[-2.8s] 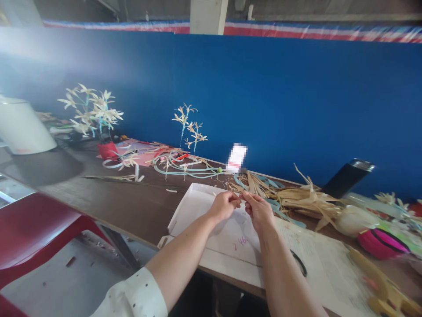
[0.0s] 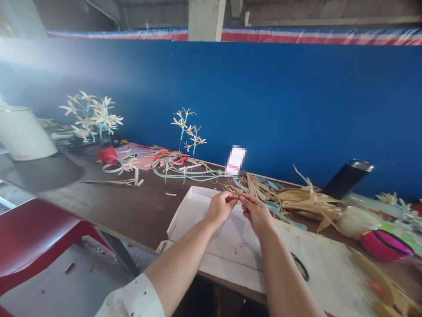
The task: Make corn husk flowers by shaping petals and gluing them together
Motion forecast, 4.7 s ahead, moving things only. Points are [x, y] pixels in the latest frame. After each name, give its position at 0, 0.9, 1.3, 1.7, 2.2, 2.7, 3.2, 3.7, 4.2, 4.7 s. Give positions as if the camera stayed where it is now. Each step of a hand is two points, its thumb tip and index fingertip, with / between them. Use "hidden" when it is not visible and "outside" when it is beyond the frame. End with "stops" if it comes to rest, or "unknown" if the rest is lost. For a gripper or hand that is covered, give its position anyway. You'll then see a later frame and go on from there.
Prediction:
small tan corn husk piece: [238, 199] [238, 198] [238, 198] [238, 199] [239, 198] [241, 200] [240, 194] [240, 200] [249, 184] hidden
left hand: [236, 201]/[237, 200] [238, 201]/[237, 202] [239, 200]/[237, 202] [238, 200]/[237, 204] [239, 199]/[237, 203] [241, 201]/[239, 204] [237, 199]/[236, 200] [241, 201]/[238, 204] [227, 189]/[227, 192] [223, 186]/[223, 188]
right hand: [240, 197]/[239, 194] [240, 195]/[241, 194] [241, 195]/[240, 194] [242, 194]/[240, 195] [242, 194]/[241, 195] [243, 194]/[243, 198] [243, 195]/[243, 188] [242, 194]/[241, 194] [253, 190]/[254, 186] [235, 198]/[234, 202]

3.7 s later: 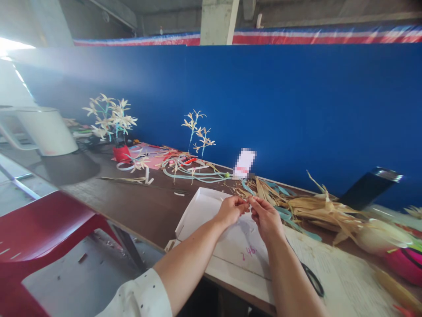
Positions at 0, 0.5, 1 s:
small tan corn husk piece: [250, 204] [260, 188] hidden
left hand: [250, 205]/[248, 209] [236, 193]/[235, 195] [232, 189]/[232, 191]
right hand: [252, 199]/[250, 199] [264, 195]/[264, 191] [245, 202]/[242, 206]

